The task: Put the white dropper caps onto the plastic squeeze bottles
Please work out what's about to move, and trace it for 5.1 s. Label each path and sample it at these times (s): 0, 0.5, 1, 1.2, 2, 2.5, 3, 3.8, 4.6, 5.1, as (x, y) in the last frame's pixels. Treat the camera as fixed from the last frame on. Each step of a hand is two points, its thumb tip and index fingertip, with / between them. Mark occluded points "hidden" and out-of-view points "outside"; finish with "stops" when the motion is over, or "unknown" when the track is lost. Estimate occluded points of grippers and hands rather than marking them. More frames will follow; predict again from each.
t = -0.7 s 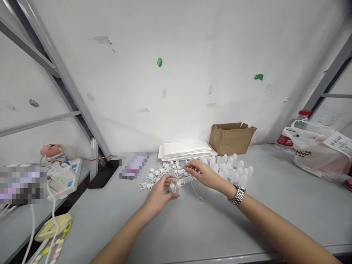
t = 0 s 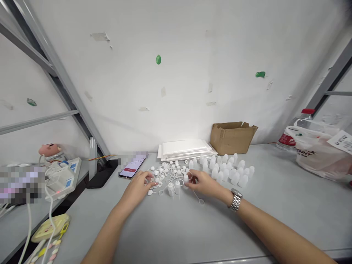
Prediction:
translucent squeeze bottle: hidden hidden hidden hidden hidden (220, 177) (219, 176) (207, 163) (194, 168) (194, 167)
white plastic tether strap: hidden hidden hidden hidden hidden hidden hidden (164, 176) (159, 164) (158, 161)
left hand: (157, 181)/(153, 179) (150, 171)/(148, 171) (168, 187)/(166, 172) (181, 197)/(177, 177) (181, 188)/(179, 177) (181, 193)/(173, 168) (158, 176)/(156, 178) (167, 175)/(167, 177) (163, 163)/(160, 160) (160, 159)/(158, 158)
right hand: (186, 183)/(190, 182) (194, 163)/(193, 156) (194, 182)/(192, 177) (196, 185)/(195, 183) (188, 184)/(190, 180) (191, 182)/(188, 170) (220, 175)/(221, 175) (203, 165)/(211, 170) (191, 172)/(196, 179) (193, 172)/(191, 170)

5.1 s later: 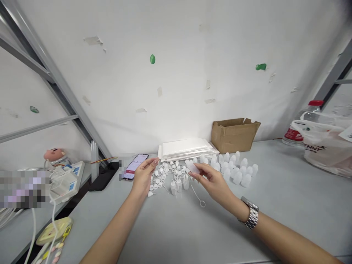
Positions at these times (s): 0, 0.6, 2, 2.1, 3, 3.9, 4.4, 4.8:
translucent squeeze bottle: (193, 168) (185, 182) (183, 183) (184, 183) (187, 186) (185, 183) (186, 183) (186, 187)
white plastic tether strap: (156, 162) (175, 175) (175, 179) (175, 179) (179, 181) stops
left hand: (158, 160)/(157, 159) (172, 171)/(173, 171) (173, 174)/(174, 172) (173, 174)/(176, 173) (179, 179)/(186, 180) (177, 175)/(184, 171) (176, 175)/(182, 169) (180, 179)/(187, 179)
right hand: (192, 173)/(190, 170) (187, 187)/(184, 181) (184, 188)/(182, 184) (184, 187)/(183, 184) (185, 189)/(186, 190) (186, 188)/(184, 186) (187, 190)/(182, 182) (186, 194)/(183, 188)

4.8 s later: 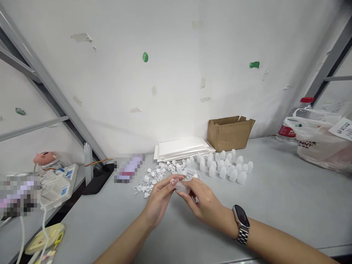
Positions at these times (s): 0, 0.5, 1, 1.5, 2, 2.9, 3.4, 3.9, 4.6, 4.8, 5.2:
translucent squeeze bottle: (182, 187) (179, 185) (180, 185) (181, 183) (182, 187) (180, 182) (182, 182) (182, 172) stops
white plastic tether strap: (175, 183) (173, 183) (172, 188) (169, 194) (181, 196) hidden hidden hidden hidden hidden hidden
left hand: (176, 179)/(183, 179) (175, 177)/(181, 182) (175, 178)/(180, 179) (172, 175)/(186, 177) (175, 181)/(182, 182) (169, 172)/(178, 172) (176, 179)/(181, 178) (153, 168)/(149, 168) (156, 177)/(158, 176) (157, 175)/(158, 175) (158, 168)/(156, 164)
right hand: (182, 194)/(180, 188) (181, 183)/(180, 194) (179, 187)/(184, 199) (185, 181)/(180, 194) (184, 184)/(187, 197) (186, 179)/(184, 194) (183, 181)/(185, 195) (189, 171)/(186, 179) (186, 176)/(187, 186) stops

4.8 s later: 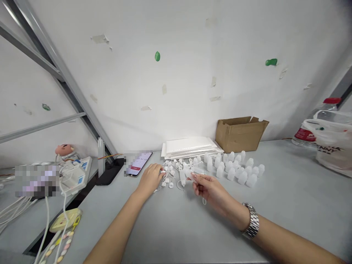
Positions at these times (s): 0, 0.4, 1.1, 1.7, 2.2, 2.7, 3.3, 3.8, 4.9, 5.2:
translucent squeeze bottle: (188, 172) (188, 172) (190, 181) (185, 181) (187, 182) (188, 184) (188, 181) stops
white dropper cap: (163, 172) (163, 165) (163, 170) (176, 172) (180, 176) stops
white plastic tether strap: hidden hidden hidden hidden (187, 182) (188, 185) hidden hidden (179, 188) (180, 183)
left hand: (164, 172)/(165, 172) (165, 164)/(164, 161) (164, 167)/(165, 165) (175, 168)/(177, 169) (178, 173)/(181, 170) stops
right hand: (194, 174)/(193, 184) (194, 174)/(194, 185) (190, 178)/(187, 184) (186, 181)/(185, 185) (186, 184)/(187, 186) (187, 187)/(188, 186) (187, 183)/(191, 187) (191, 175)/(190, 191) (188, 181)/(189, 182) (192, 174)/(189, 192)

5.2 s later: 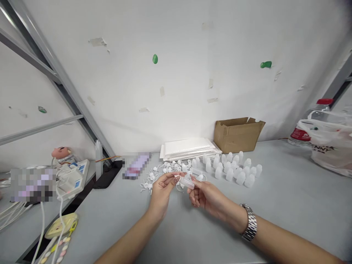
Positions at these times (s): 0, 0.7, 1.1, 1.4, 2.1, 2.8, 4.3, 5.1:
white plastic tether strap: (179, 185) (179, 190) (179, 194) (189, 176) (185, 173) hidden hidden hidden
right hand: (191, 175)/(188, 194) (186, 182)/(186, 184) (186, 184)/(187, 186) (189, 182)/(188, 197) (190, 180)/(189, 195) (193, 173)/(197, 188) (193, 180)/(201, 191) (191, 182)/(200, 191)

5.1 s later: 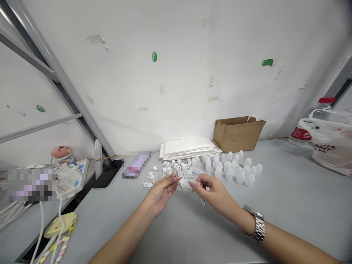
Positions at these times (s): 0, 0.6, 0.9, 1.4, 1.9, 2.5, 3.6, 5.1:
translucent squeeze bottle: (190, 184) (190, 184) (190, 183) (190, 185) (190, 179) (189, 185) (198, 176) (195, 173)
white dropper cap: (182, 182) (182, 181) (181, 181) (182, 183) (182, 177) (181, 182) (198, 171) (197, 170)
white plastic tether strap: hidden (177, 180) (177, 180) (178, 181) (176, 174) (178, 181) (192, 175) hidden
left hand: (173, 174)/(175, 174) (174, 174)/(174, 179) (175, 174)/(175, 181) (177, 176)/(175, 187) (173, 169)/(177, 179) (179, 175)/(180, 188) (176, 180)/(177, 179) (174, 169)/(173, 174)
right hand: (191, 182)/(200, 191) (189, 182)/(197, 192) (189, 182)/(196, 192) (189, 185)/(202, 193) (191, 176)/(197, 186) (189, 189)/(193, 193) (199, 178)/(202, 181) (196, 175)/(195, 172)

